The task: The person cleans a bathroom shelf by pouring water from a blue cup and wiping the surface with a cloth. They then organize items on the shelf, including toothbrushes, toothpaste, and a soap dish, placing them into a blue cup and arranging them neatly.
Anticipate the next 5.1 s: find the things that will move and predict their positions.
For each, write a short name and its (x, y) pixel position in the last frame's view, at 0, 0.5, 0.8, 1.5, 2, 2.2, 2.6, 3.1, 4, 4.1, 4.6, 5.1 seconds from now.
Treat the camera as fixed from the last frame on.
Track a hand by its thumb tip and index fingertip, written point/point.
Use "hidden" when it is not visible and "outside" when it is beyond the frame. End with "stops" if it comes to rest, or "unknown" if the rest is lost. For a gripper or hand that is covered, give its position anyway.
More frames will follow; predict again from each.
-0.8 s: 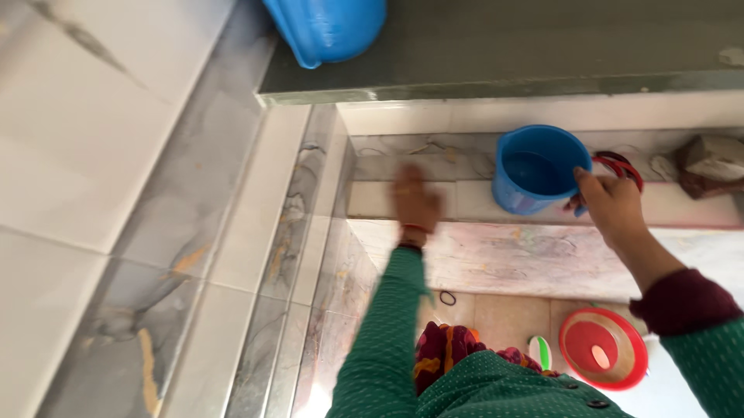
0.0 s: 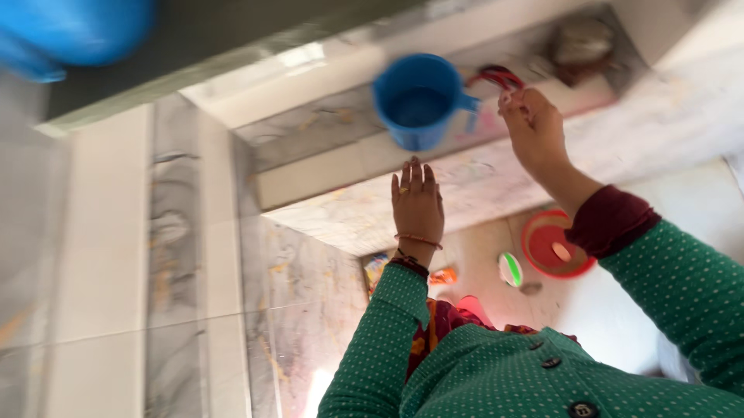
bunch of red broken bangles: (498, 78) (498, 78) (498, 78) (498, 78) (498, 78) (498, 78) (498, 78) (498, 78) (482, 77) (474, 85) (478, 80) (457, 221)
left hand: (437, 188)/(427, 165) (558, 258)/(551, 261) (594, 295)/(590, 295) (562, 333)/(561, 305) (514, 303)/(510, 277) (500, 287)/(497, 262) (475, 257)/(470, 232) (453, 226)/(447, 199) (424, 234)/(410, 214) (424, 236)/(411, 216) (421, 246)/(405, 226) (387, 315)/(367, 308)
right hand: (506, 103)/(506, 111) (650, 328)/(647, 326) (670, 347)/(666, 345) (637, 321)/(633, 319) (588, 291)/(584, 288) (576, 280)/(571, 276) (566, 240)/(568, 237) (543, 105)/(548, 95) (485, 92)/(501, 69) (479, 98)/(493, 69) (486, 81)/(483, 75) (450, 225)/(445, 226)

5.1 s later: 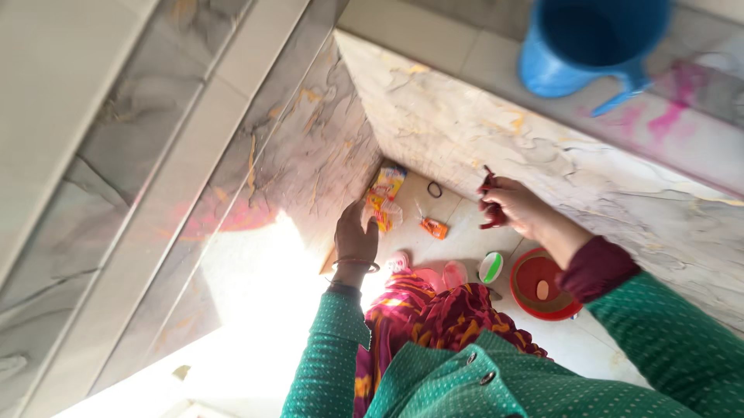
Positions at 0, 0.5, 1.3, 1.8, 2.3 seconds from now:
bunch of red broken bangles: (491, 200) (428, 235) (358, 237) stops
left hand: (372, 217)/(362, 199) (342, 250)/(339, 238) (345, 270)/(346, 258) (412, 264)/(416, 251) (577, 285)/(590, 267)
right hand: (486, 195)/(481, 193) (419, 232)/(417, 229) (390, 247)/(408, 240) (427, 248)/(426, 246) outside

